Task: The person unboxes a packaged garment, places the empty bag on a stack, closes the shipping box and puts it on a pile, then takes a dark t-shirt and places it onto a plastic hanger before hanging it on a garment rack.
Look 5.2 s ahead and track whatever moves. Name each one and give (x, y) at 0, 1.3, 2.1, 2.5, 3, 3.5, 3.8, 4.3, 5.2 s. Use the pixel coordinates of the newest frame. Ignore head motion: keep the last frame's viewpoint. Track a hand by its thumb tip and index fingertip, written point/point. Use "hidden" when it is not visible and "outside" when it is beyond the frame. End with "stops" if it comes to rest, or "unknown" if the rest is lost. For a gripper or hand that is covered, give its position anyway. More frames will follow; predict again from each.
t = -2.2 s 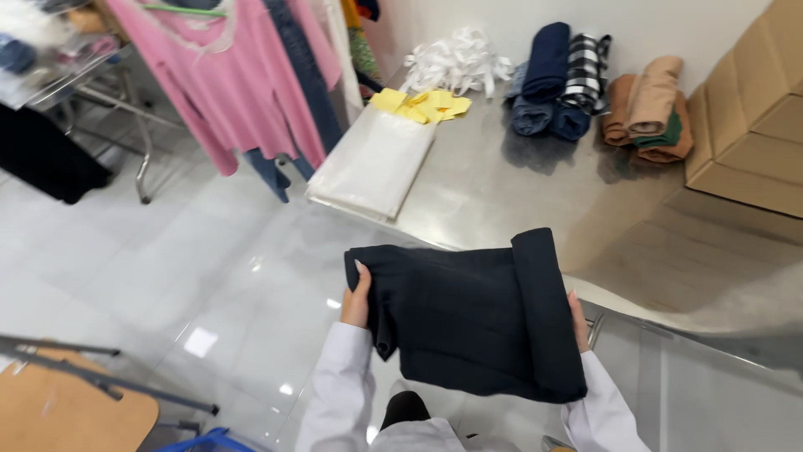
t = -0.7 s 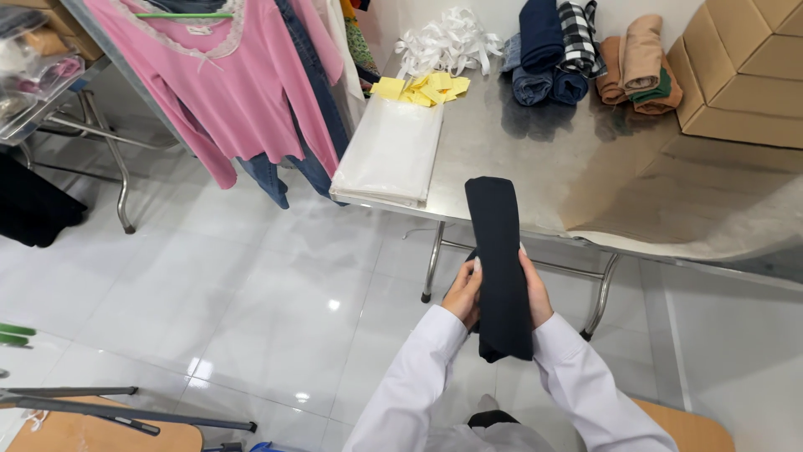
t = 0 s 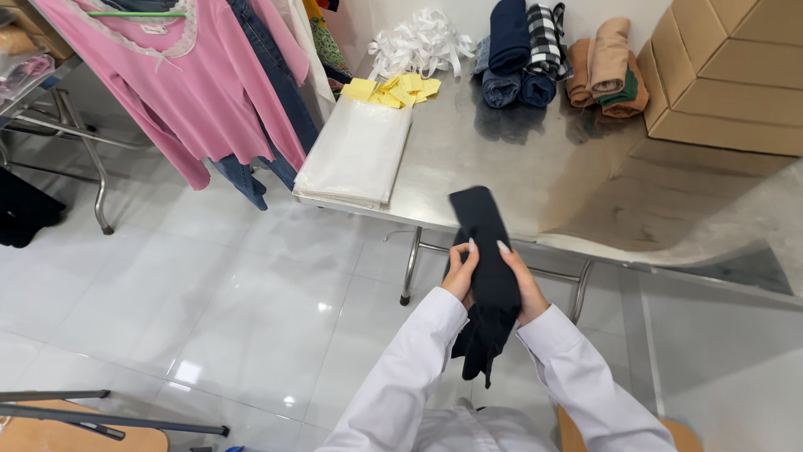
black printed t-shirt: (489, 279) (513, 300) (513, 292) (480, 288) (426, 282) (343, 270) (287, 268) (249, 256) (238, 387)
left hand: (475, 242)/(475, 245) (518, 291)/(512, 262) (510, 266)/(495, 264) (410, 253)/(406, 256) (322, 259)/(314, 265) (231, 239)/(229, 247) (188, 216)/(190, 224) (131, 248)/(131, 256) (84, 366)/(99, 366)
right hand: (500, 245)/(491, 236) (510, 273)/(510, 269) (528, 257)/(525, 270) (545, 231)/(542, 232) (509, 202)/(509, 211) (426, 175)/(423, 177) (341, 167)/(341, 179) (315, 191)/(314, 198) (299, 249)/(304, 270)

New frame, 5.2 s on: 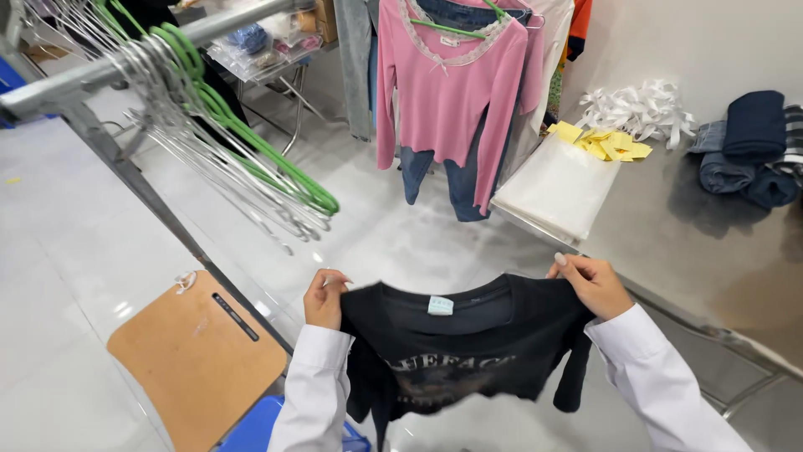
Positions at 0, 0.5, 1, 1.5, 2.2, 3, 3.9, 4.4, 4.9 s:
black printed t-shirt: (454, 349) (375, 360) (351, 294) (348, 285) (367, 264) (425, 310) (521, 400) (541, 397) (532, 378)
green plastic hanger: (232, 123) (232, 123) (232, 123) (227, 125) (264, 113) (389, 175) (517, 263) (587, 311) (686, 302)
left hand: (335, 275)/(344, 280) (309, 233)/(345, 245) (300, 231)/(337, 243) (310, 226)/(348, 240) (333, 229)/(362, 240) (386, 234)/(403, 244) (528, 298)/(531, 325) (535, 328)/(522, 345) (485, 331)/(459, 317)
right hand: (557, 255)/(548, 275) (407, 255)/(400, 250) (348, 201)/(344, 189) (330, 204)/(324, 197) (375, 151)/(363, 142) (501, 218)/(486, 207) (590, 344)/(586, 331) (618, 332)/(583, 318) (675, 324)/(649, 329)

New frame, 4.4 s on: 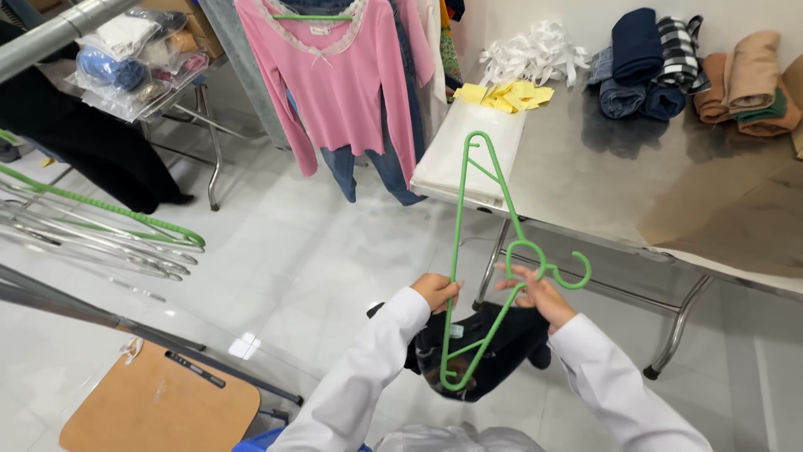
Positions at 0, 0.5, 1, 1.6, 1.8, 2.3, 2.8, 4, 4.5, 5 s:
black printed t-shirt: (479, 349) (470, 333) (470, 326) (470, 316) (463, 311) (455, 317) (436, 320) (442, 274) (389, 225) (361, 197)
green plastic hanger: (489, 257) (573, 222) (580, 221) (580, 209) (566, 204) (482, 266) (466, 272) (437, 204) (380, 171) (334, 151)
left hand: (463, 286)/(455, 305) (417, 303)/(393, 297) (421, 284)/(417, 288) (385, 259)/(389, 261) (395, 263)/(399, 265) (405, 261)/(407, 261) (356, 244)/(364, 255) (380, 226)/(372, 228) (364, 196)/(357, 195) (298, 171)/(293, 167)
right hand: (531, 267)/(504, 262) (583, 244)/(564, 255) (571, 251)/(553, 264) (575, 236)/(557, 254) (563, 234)/(547, 246) (507, 272)/(509, 284) (499, 284)/(508, 297) (467, 206)/(485, 219) (405, 181)/(420, 190) (415, 174)/(410, 165)

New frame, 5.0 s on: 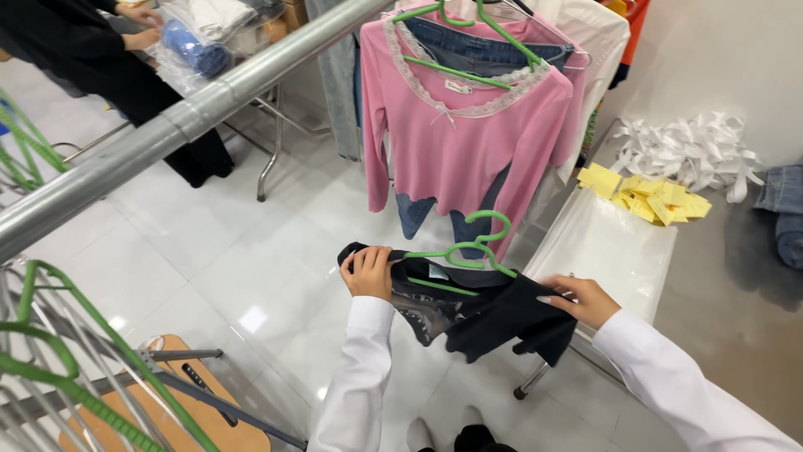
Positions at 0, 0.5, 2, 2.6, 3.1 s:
black printed t-shirt: (467, 311) (446, 308) (478, 283) (475, 231) (430, 134)
green plastic hanger: (458, 264) (429, 247) (482, 204) (470, 142) (456, 53)
left hand: (395, 255)/(390, 250) (355, 248)/(352, 246) (372, 210)/(361, 197) (422, 143)/(405, 117) (408, 97)/(390, 73)
right hand: (543, 300)/(536, 283) (571, 275)/(568, 272) (543, 224)/(566, 237) (523, 171)/(540, 184) (484, 81)/(501, 100)

